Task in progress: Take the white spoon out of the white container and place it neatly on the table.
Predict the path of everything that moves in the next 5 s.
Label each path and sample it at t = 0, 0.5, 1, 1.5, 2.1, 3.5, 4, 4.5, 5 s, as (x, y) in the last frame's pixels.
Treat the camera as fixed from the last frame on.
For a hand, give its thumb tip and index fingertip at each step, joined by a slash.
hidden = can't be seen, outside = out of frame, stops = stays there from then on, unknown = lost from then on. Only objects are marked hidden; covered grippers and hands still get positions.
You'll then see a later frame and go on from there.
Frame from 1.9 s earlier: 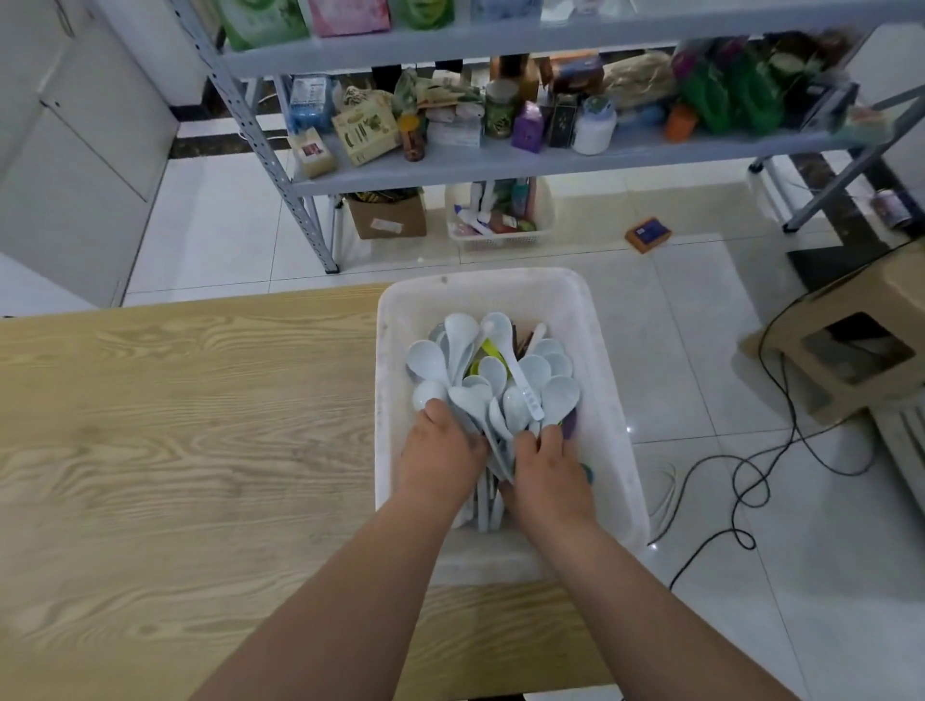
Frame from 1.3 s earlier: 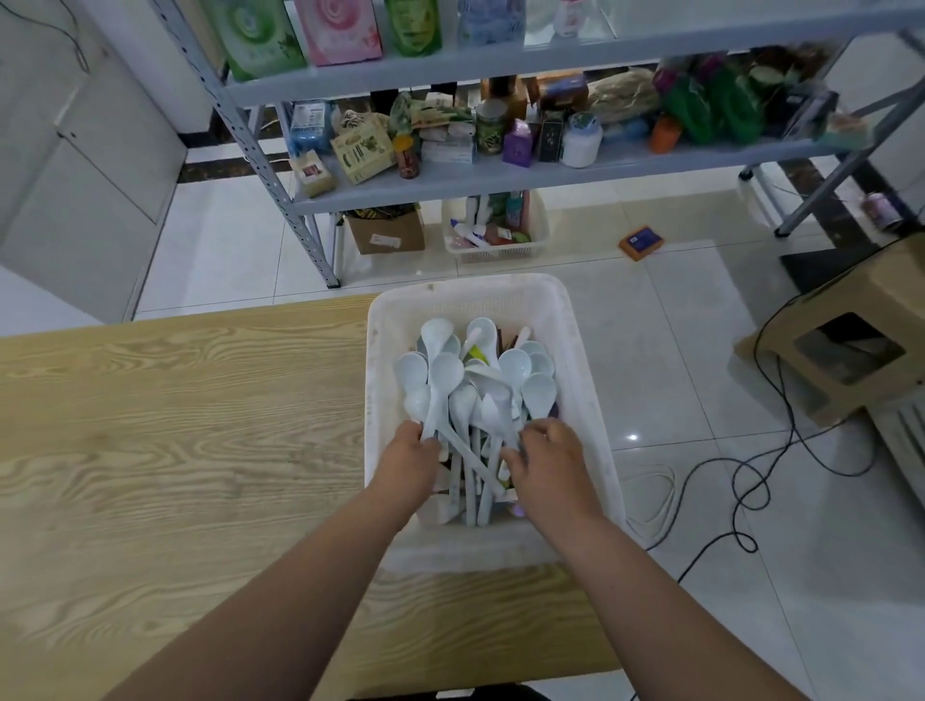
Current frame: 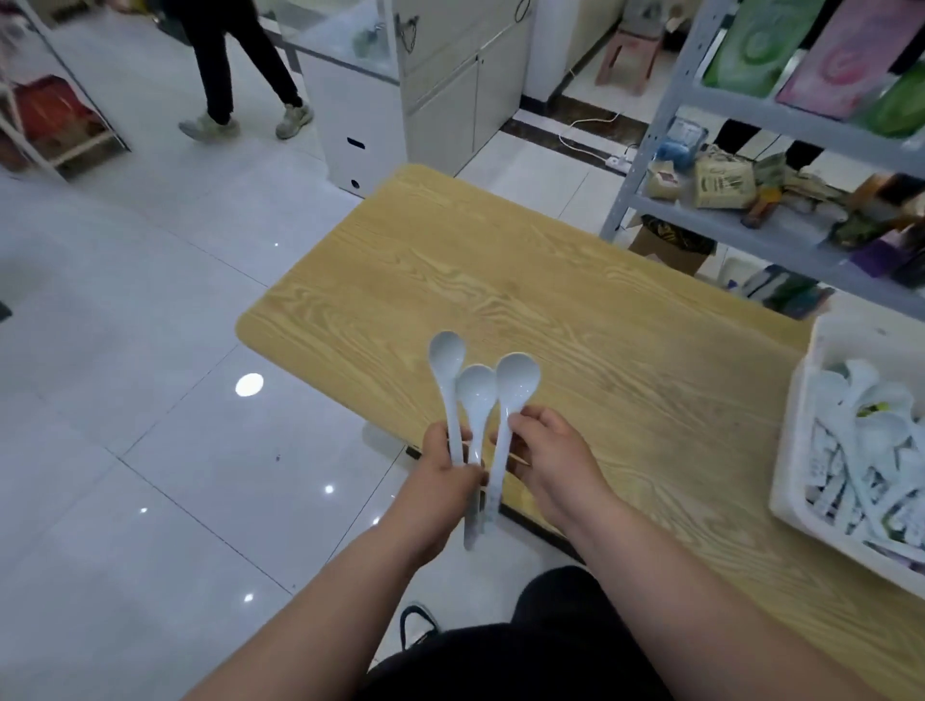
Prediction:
bunch of white spoons: (478, 412) (436, 341) (385, 314) (361, 283) stops
left hand: (476, 475)/(475, 437) (429, 385)/(436, 362) (357, 324)/(365, 325) (336, 303)/(347, 294) (348, 335)/(371, 326) (819, 564)/(856, 564) (869, 589)/(896, 574) (873, 472)/(859, 447) (842, 438)/(831, 435)
right hand: (509, 418)/(502, 419) (436, 349)/(447, 350) (389, 322)/(399, 317) (372, 285)/(376, 287) (398, 345)/(399, 342) (874, 635)/(862, 612) outside (867, 495)/(870, 483) outside

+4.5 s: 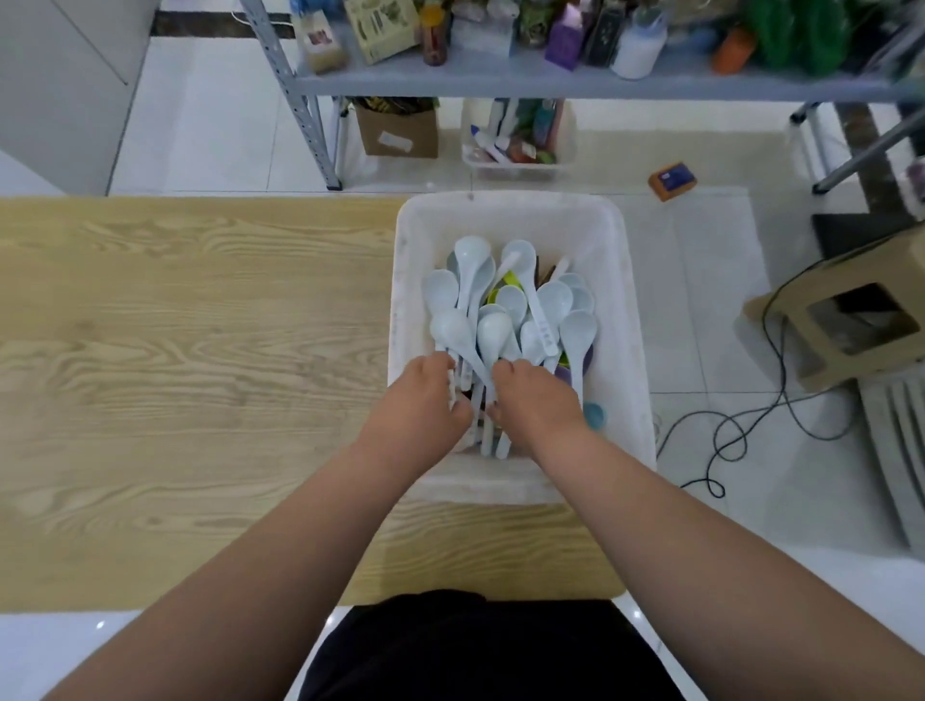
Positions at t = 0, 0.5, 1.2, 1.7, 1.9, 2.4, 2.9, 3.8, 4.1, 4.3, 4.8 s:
bunch of white spoons: hidden (498, 355) (534, 357) (455, 463) (399, 506) outside outside outside outside stops
left hand: (460, 397)/(452, 367) (463, 346)/(449, 351) (492, 402)/(496, 402) (475, 512)/(481, 495) (417, 583)/(423, 560) outside outside outside outside outside outside
right hand: (496, 398)/(502, 379) (546, 425)/(561, 437) (587, 407)/(573, 415) (495, 503)/(465, 495) (399, 531)/(397, 543) outside outside outside outside outside outside

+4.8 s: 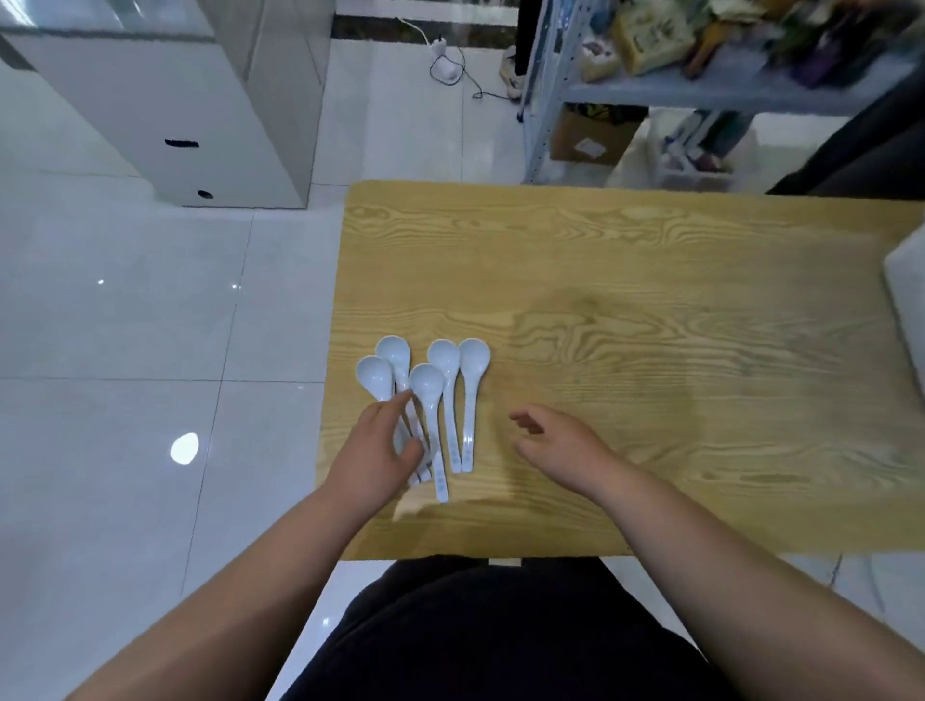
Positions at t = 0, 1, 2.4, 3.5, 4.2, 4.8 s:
left hand: (415, 439)/(407, 390) outside outside outside outside outside
right hand: (514, 439)/(510, 416) outside outside outside outside outside

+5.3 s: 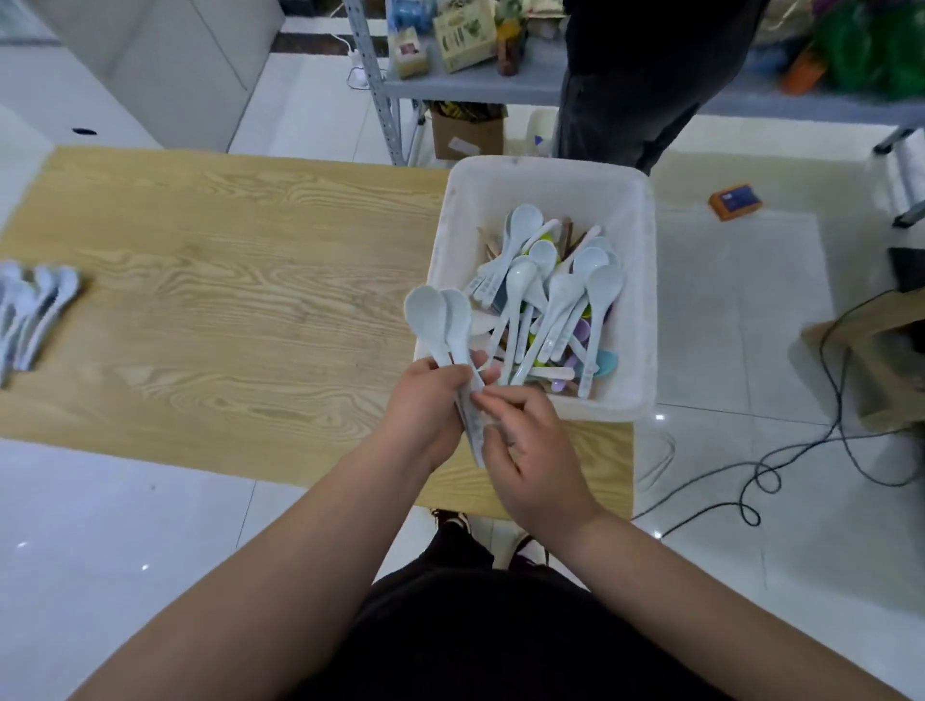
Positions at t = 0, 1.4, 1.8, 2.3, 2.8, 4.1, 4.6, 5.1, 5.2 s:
bunch of white spoons: (449, 351) outside outside outside outside outside hidden hidden hidden
left hand: (469, 376)/(481, 362) outside outside outside outside (48, 533)/(98, 503) (260, 526)/(306, 505) (447, 427)/(466, 409) (467, 421)/(483, 400)
right hand: (491, 420)/(476, 391) outside (19, 385)/(34, 370) (70, 327)/(103, 317) (43, 325)/(58, 317) (69, 590)/(107, 553) (305, 548)/(334, 519) (469, 480)/(469, 455) (500, 456)/(495, 436)

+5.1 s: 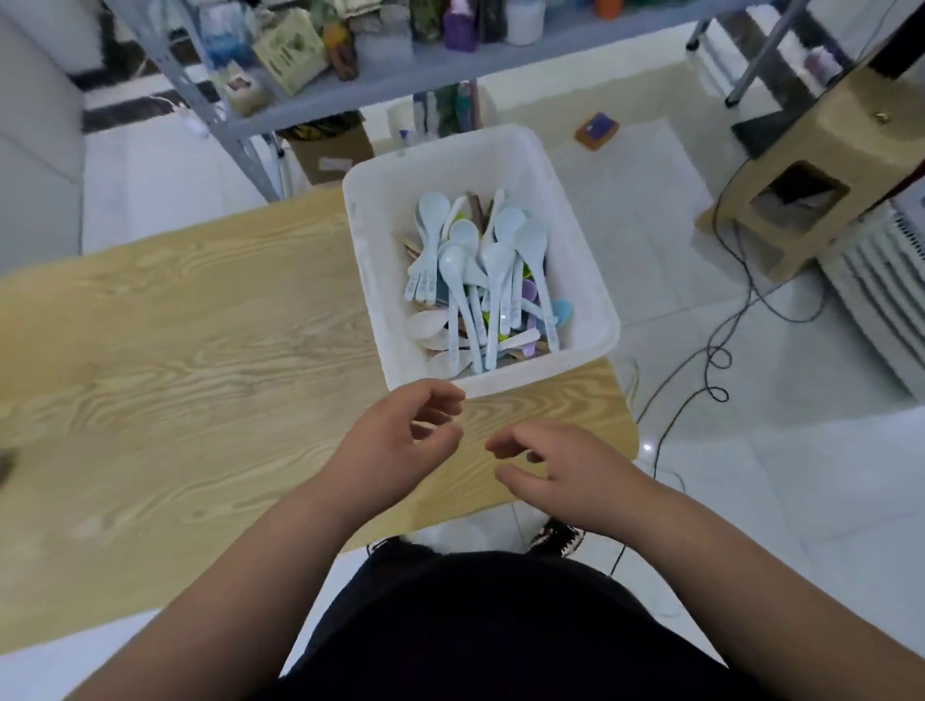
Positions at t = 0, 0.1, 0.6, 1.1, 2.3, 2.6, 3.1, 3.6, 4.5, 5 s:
bunch of white spoons: hidden hidden hidden (456, 236) (464, 372) (334, 532) outside outside outside outside
left hand: (453, 427)/(464, 401) (469, 413)/(476, 386) (442, 312)/(441, 290) (435, 264)/(425, 264) (481, 416)/(456, 409) (385, 547)/(356, 545) outside outside outside outside
right hand: (496, 466)/(484, 444) (514, 431)/(500, 415) (493, 302)/(510, 274) (510, 296)/(524, 266) (465, 382)/(455, 373) (329, 500)/(318, 513) outside outside outside outside

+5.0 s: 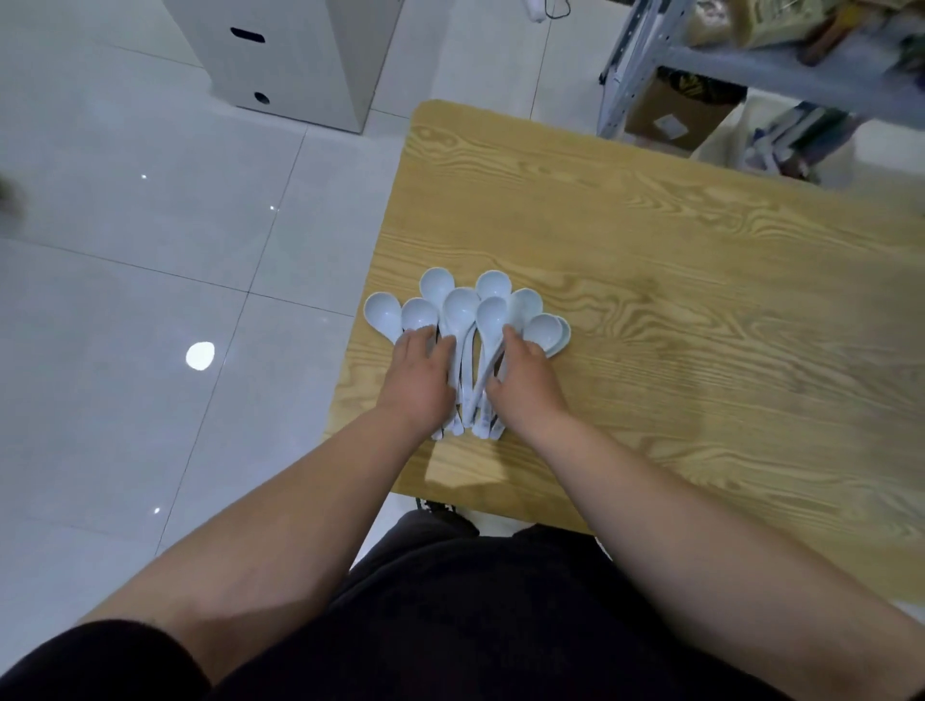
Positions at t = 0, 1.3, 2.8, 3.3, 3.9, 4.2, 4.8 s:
bunch of white spoons: (484, 347) (612, 417) hidden hidden hidden hidden hidden
left hand: (438, 389)/(444, 343) (781, 615)/(772, 554) outside outside outside outside outside
right hand: (498, 373)/(510, 321) (829, 650)/(814, 596) outside outside outside outside outside

